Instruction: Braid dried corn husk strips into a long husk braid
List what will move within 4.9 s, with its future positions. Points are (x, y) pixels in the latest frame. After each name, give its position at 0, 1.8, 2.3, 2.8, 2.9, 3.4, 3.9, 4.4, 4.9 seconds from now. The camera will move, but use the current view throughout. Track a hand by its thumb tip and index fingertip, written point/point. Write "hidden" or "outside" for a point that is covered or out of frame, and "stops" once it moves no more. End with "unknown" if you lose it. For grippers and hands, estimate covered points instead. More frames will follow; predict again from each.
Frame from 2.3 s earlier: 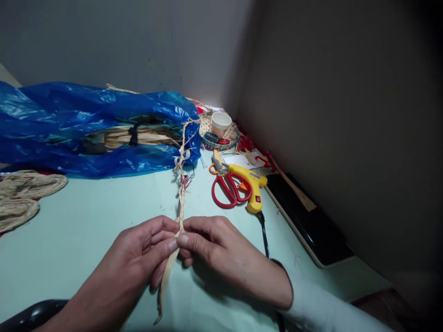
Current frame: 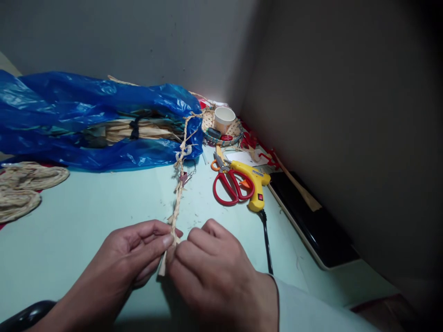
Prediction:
long tapered husk strip: (303, 192) (303, 192) (280, 157) (214, 263) (195, 288) (184, 289) (192, 281) (184, 320) (174, 311)

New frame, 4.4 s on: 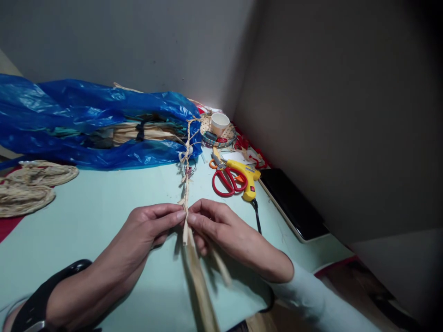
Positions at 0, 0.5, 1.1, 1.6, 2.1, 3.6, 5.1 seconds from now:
long tapered husk strip: (197, 277) (187, 273) (178, 279) (187, 289) (188, 278) (134, 292) (227, 279)
left hand: (194, 218)/(193, 211) (191, 220)/(191, 221) (183, 222)/(191, 227) (184, 247)/(197, 251) (183, 216)/(184, 220) (195, 225)/(186, 239) (189, 223)/(189, 236)
right hand: (189, 214)/(189, 226) (185, 222)/(188, 231) (183, 219)/(183, 235) (183, 219)/(177, 237) (185, 224)/(183, 237) (175, 271)/(172, 257) (187, 229)/(181, 244)

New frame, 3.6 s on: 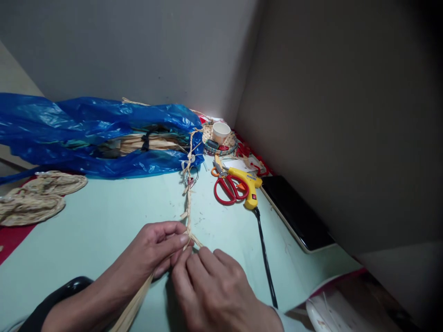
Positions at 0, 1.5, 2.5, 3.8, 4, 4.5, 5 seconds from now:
long tapered husk strip: (137, 302) (227, 291) hidden (254, 317) (245, 322) (257, 305) (256, 316)
left hand: (197, 235)/(188, 248) (191, 233)/(191, 246) (194, 241)/(191, 254) (186, 242)/(180, 246) (182, 242)/(176, 255) (187, 290)/(207, 262) (198, 238)/(193, 248)
right hand: (177, 282)/(175, 267) (190, 239)/(183, 254) (180, 277)/(177, 277) (186, 240)/(191, 250) (188, 240)/(196, 249) (189, 243)/(195, 247) (188, 249)/(190, 253)

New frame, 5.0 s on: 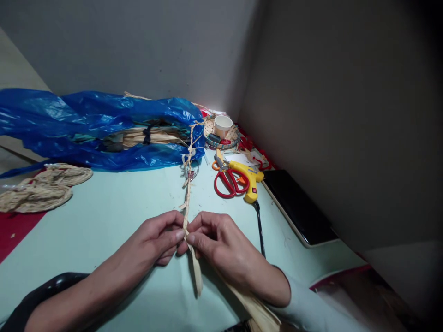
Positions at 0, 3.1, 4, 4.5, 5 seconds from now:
long corn husk braid: (188, 194) (176, 185) hidden hidden hidden
long tapered husk strip: (248, 302) (184, 249) hidden hidden hidden
pink binder clip: (191, 173) (185, 172) (183, 171) (184, 164) (185, 162)
left hand: (194, 227)/(189, 237) (175, 218)/(163, 239) unknown
right hand: (184, 237)/(186, 241) (192, 170)/(187, 172) (189, 174)/(187, 172) (189, 166)/(188, 169) (193, 163)/(190, 167)

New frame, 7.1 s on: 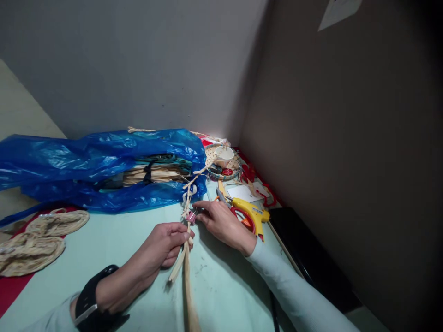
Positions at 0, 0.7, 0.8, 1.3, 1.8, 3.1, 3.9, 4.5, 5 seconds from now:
long corn husk braid: (193, 180) (193, 180) (193, 179) (192, 180) (196, 170) stops
long tapered husk strip: (189, 297) (201, 299) (203, 298) (208, 289) (192, 267) stops
wide pointed corn husk: hidden hidden hidden hidden hidden (151, 169) (152, 164) (141, 121) (146, 150)
narrow pale husk piece: hidden hidden hidden hidden hidden hidden (163, 159) (154, 121) (180, 135)
left hand: (197, 233)/(194, 237) (199, 241)/(194, 233) (198, 241)/(193, 230) (189, 236)/(189, 241) (184, 230)/(184, 238) (142, 161)/(142, 154) (150, 169)/(147, 160) (144, 142)/(154, 140) (149, 152)/(154, 152)
right hand: (199, 214)/(191, 210) (195, 239)/(190, 237) (196, 241)/(190, 239) (196, 242)/(191, 243) (201, 233)/(195, 234) (161, 175)/(160, 176) (183, 164)/(179, 168) (154, 137)/(159, 143) (172, 140)/(181, 146)

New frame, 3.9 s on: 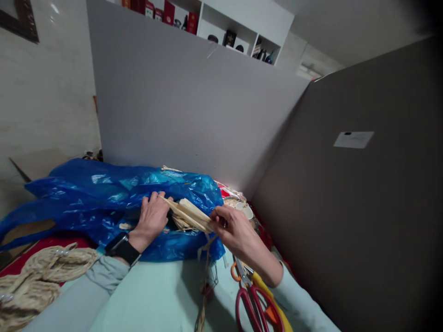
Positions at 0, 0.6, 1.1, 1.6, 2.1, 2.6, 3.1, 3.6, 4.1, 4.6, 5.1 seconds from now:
wide pointed corn husk: (186, 215) (195, 180) (189, 203) (167, 179) (203, 212) (246, 293) (244, 297) (246, 301) (243, 295) (244, 299) (202, 220)
narrow pale husk piece: (196, 211) (204, 181) (221, 196) (168, 207) (169, 211) (169, 216) (169, 216) (169, 216) (169, 216) (169, 216) hidden
left hand: (171, 211)/(171, 201) (189, 195)/(191, 191) (193, 208)/(193, 205) (168, 182)/(163, 184) (208, 216)/(197, 209) (254, 281)/(239, 277) (255, 297)/(246, 295) (249, 295)/(245, 298) (245, 286)/(234, 294) (247, 291)/(238, 302) (210, 224)/(212, 222)
right hand: (215, 222)/(210, 226) (202, 196)/(204, 202) (217, 202)/(220, 207) (187, 214)/(182, 217) (204, 210)/(197, 215) (251, 277)/(247, 281) (245, 282)/(242, 289) (244, 288)/(248, 297) (243, 284)/(240, 286) (242, 289)/(243, 295) (296, 315)/(284, 312)

